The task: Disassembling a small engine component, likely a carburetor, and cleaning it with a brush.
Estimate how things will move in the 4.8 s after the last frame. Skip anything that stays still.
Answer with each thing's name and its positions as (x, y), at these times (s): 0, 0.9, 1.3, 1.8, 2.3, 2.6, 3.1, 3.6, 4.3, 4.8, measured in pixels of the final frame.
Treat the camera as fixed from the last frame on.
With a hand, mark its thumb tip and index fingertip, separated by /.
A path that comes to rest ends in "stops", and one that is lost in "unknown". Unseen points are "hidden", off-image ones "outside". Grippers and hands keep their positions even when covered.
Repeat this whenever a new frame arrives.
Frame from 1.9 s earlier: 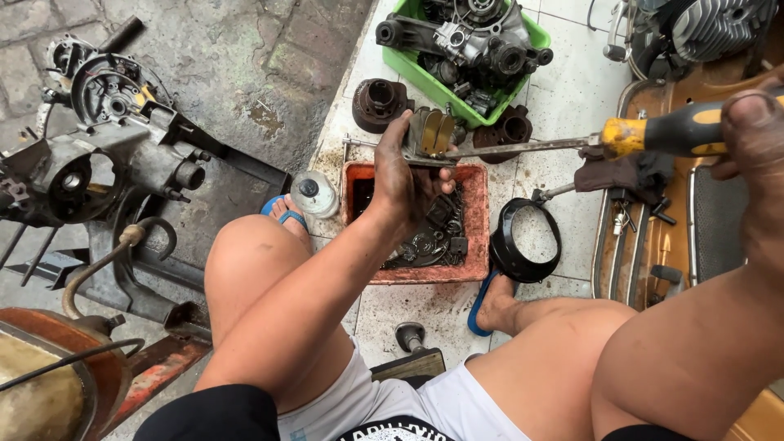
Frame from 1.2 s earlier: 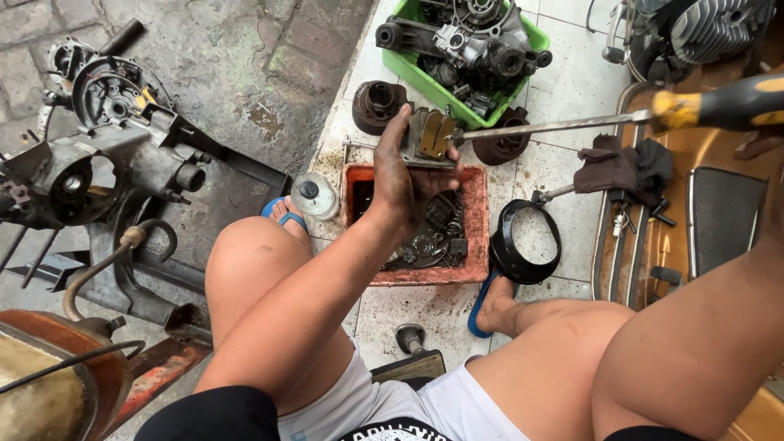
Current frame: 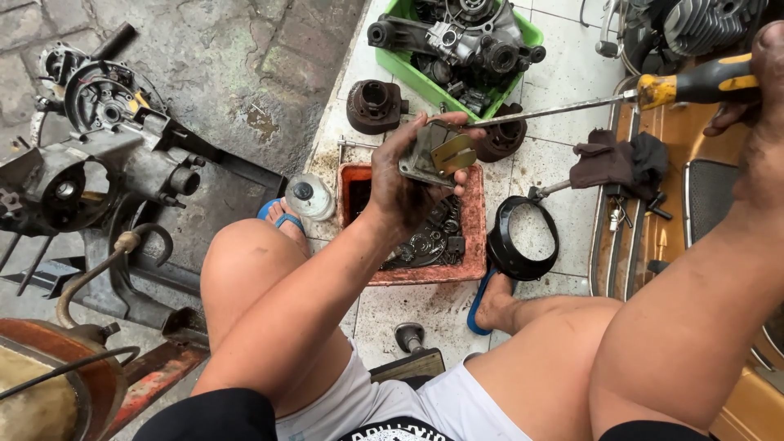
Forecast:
yellow and black screwdriver: (637, 93) (728, 127) (509, 157) (519, 154) (503, 153) (536, 157) (473, 182) (472, 172) (476, 162) (475, 163)
thin brass-coloured reed plate: (454, 153) (444, 141) (448, 148) (452, 154) (449, 152) (449, 147) (447, 151) (451, 147) stops
left hand: (423, 113)/(464, 121) (408, 106)/(452, 113) (411, 109)/(452, 119) (423, 115)/(462, 127) (424, 118)/(458, 126) (418, 113)/(453, 118) (415, 124)/(444, 119) (415, 122)/(447, 118) (421, 120)/(450, 121) (419, 125)/(450, 124)
right hand: (758, 52)/(751, 43) (764, 127)/(743, 127) (468, 154)/(464, 136) (468, 153)/(471, 144) (468, 159)/(468, 150) (488, 150)/(490, 137) (447, 170)/(451, 172) (445, 167)/(456, 169) (451, 160)/(456, 167) (451, 158)/(458, 170)

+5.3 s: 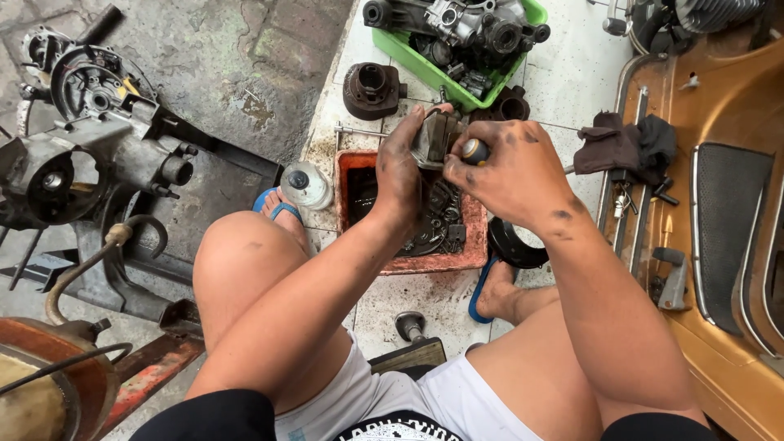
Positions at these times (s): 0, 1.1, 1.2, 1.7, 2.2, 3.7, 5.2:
grey metal reed valve block: (435, 140) (442, 147) (442, 148) (440, 151) (442, 152) (425, 132) (420, 131)
yellow and black screwdriver: (475, 152) (514, 141) (520, 138) (523, 133) (528, 135) (682, 160) (590, 151)
thin brass-coloured reed plate: hidden (466, 152) (470, 156) (470, 158) (477, 168) (457, 138) (449, 135)
left hand: (415, 110)/(446, 104) (423, 108)/(465, 105) (426, 109)/(469, 107) (426, 112)/(466, 114) (427, 114)/(469, 117) (408, 99)/(456, 101) (404, 105)/(435, 104)
right hand: (449, 153)/(458, 161) (483, 138)/(479, 135) (486, 142)/(484, 137) (476, 133)/(476, 130) (477, 137)/(477, 134) outside/(777, 139) (766, 164)/(720, 119)

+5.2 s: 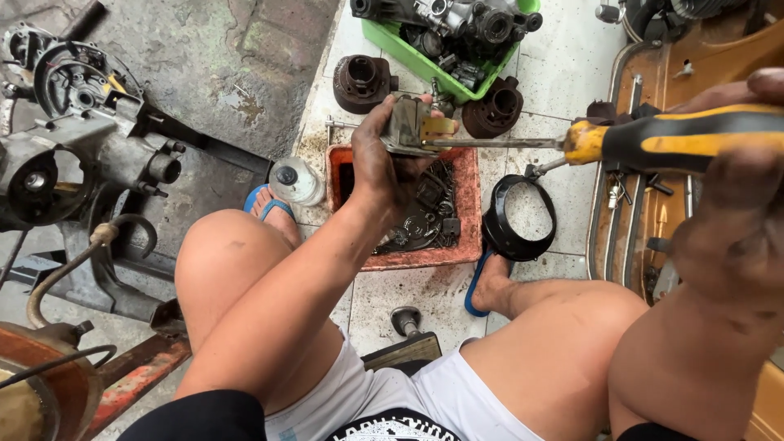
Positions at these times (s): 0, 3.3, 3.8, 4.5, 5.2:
grey metal reed valve block: (408, 125) (412, 131) (417, 133) (414, 132) (422, 137)
yellow and black screwdriver: (578, 142) (646, 167) (463, 156) (480, 142) (497, 140)
right hand: (757, 153)/(711, 107) (674, 146)/(667, 174) (433, 146)/(444, 158) (446, 144)/(445, 141) (458, 145)/(457, 140)

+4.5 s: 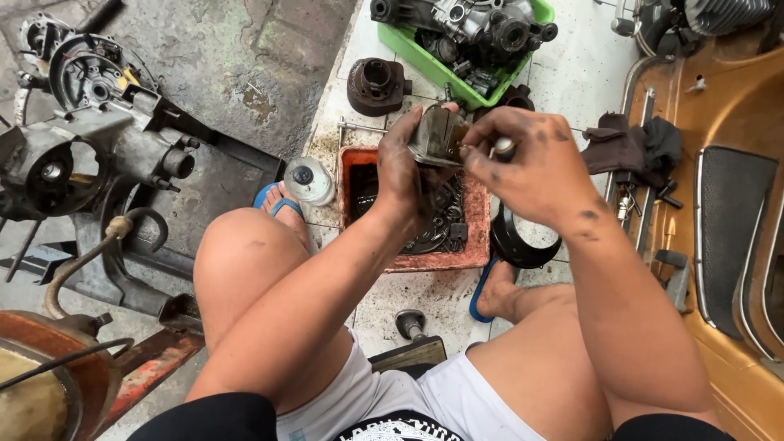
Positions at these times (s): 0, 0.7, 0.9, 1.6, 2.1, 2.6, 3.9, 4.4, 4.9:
grey metal reed valve block: (436, 137) (443, 142) (443, 142) (453, 145) (545, 149) (570, 194) (624, 230) (627, 220) (558, 182)
yellow and black screwdriver: (505, 151) (524, 150) (532, 148) (566, 193) (642, 205) (620, 254) (600, 295) (628, 291) (645, 236)
thin brass-coloured reed plate: (458, 140) (467, 149) (469, 153) (488, 149) (567, 157) (587, 202) (606, 256) (610, 253) (614, 249)
left hand: (412, 107)/(449, 104) (420, 111)/(457, 110) (421, 113)/(458, 110) (442, 115)/(476, 114) (548, 119)/(573, 129) (577, 170)/(587, 184) (648, 226)/(626, 227) (657, 204)/(661, 232) (573, 158)/(586, 176)
right hand: (471, 151)/(469, 148) (484, 153)/(481, 148) (487, 156)/(484, 152) (503, 149)/(503, 145) (582, 148)/(585, 149) (604, 202)/(603, 197) (615, 256)/(621, 257) (623, 260)/(641, 250) (626, 233)/(667, 209)

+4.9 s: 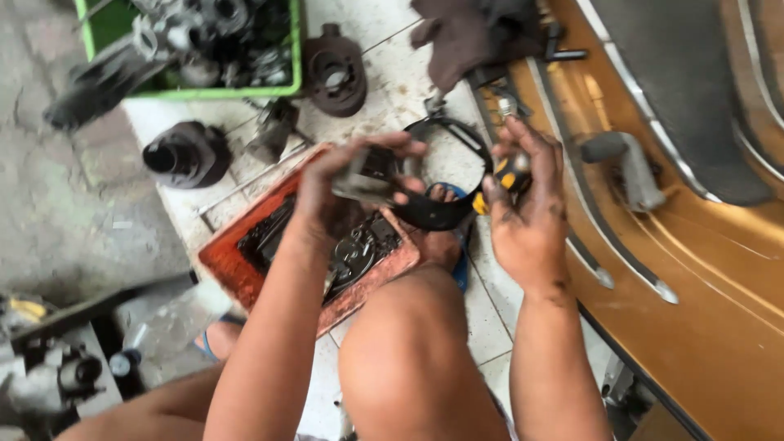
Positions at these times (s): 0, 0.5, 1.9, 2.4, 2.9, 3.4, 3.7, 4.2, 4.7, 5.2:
grey metal reed valve block: (369, 174) (310, 246) (235, 282) (173, 323) (130, 282) (181, 261) (155, 272) (166, 256) (183, 253) (189, 249)
yellow and black screwdriver: (492, 194) (354, 221) hidden (308, 274) stops
paintbrush with orange handle: hidden hidden (312, 272) (315, 262) (221, 305) (164, 329) (199, 341) (191, 336) (180, 350) (190, 339)
left hand: (356, 139)/(405, 131) (288, 232)/(311, 220) (211, 276)/(232, 248) (134, 313)/(165, 271) (38, 281)/(132, 246) (136, 253)/(182, 243) (117, 261)/(159, 254) (119, 255)/(164, 251) (126, 258)/(177, 239) (134, 256)/(178, 235)
right hand: (491, 178)/(514, 120) (366, 203)/(377, 184) (310, 279)/(308, 267) (305, 273)/(303, 264) (226, 312)/(219, 310) (177, 346)/(186, 341) (208, 350)/(219, 345) (197, 341)/(214, 344) (177, 342)/(204, 346) (187, 337)/(215, 343)

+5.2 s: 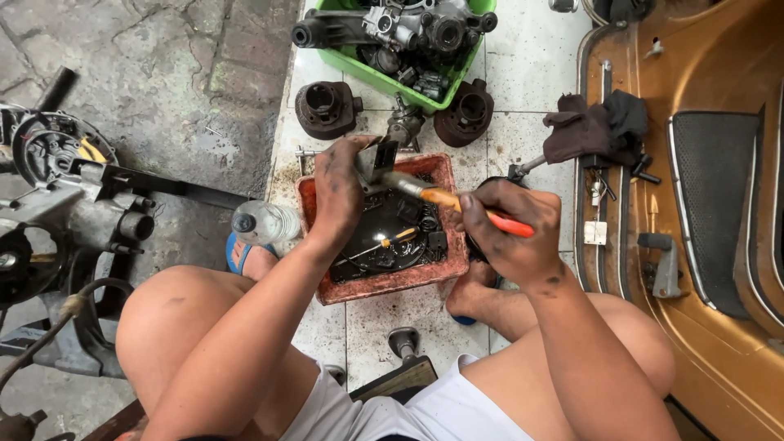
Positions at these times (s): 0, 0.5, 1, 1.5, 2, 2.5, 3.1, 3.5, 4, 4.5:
paintbrush with orange handle: (451, 202) (447, 193) (446, 204) (452, 203) (450, 200) (439, 208) (446, 197) (428, 206) (445, 192) (453, 206)
right hand: (459, 198)/(460, 214) (453, 196)/(458, 207) (453, 201)/(455, 210) (460, 200)/(464, 211) (458, 203)/(462, 213) (452, 205)/(452, 217) (455, 201)/(455, 214) (444, 218)/(441, 222) (453, 202)/(452, 212) (456, 209)/(457, 212)

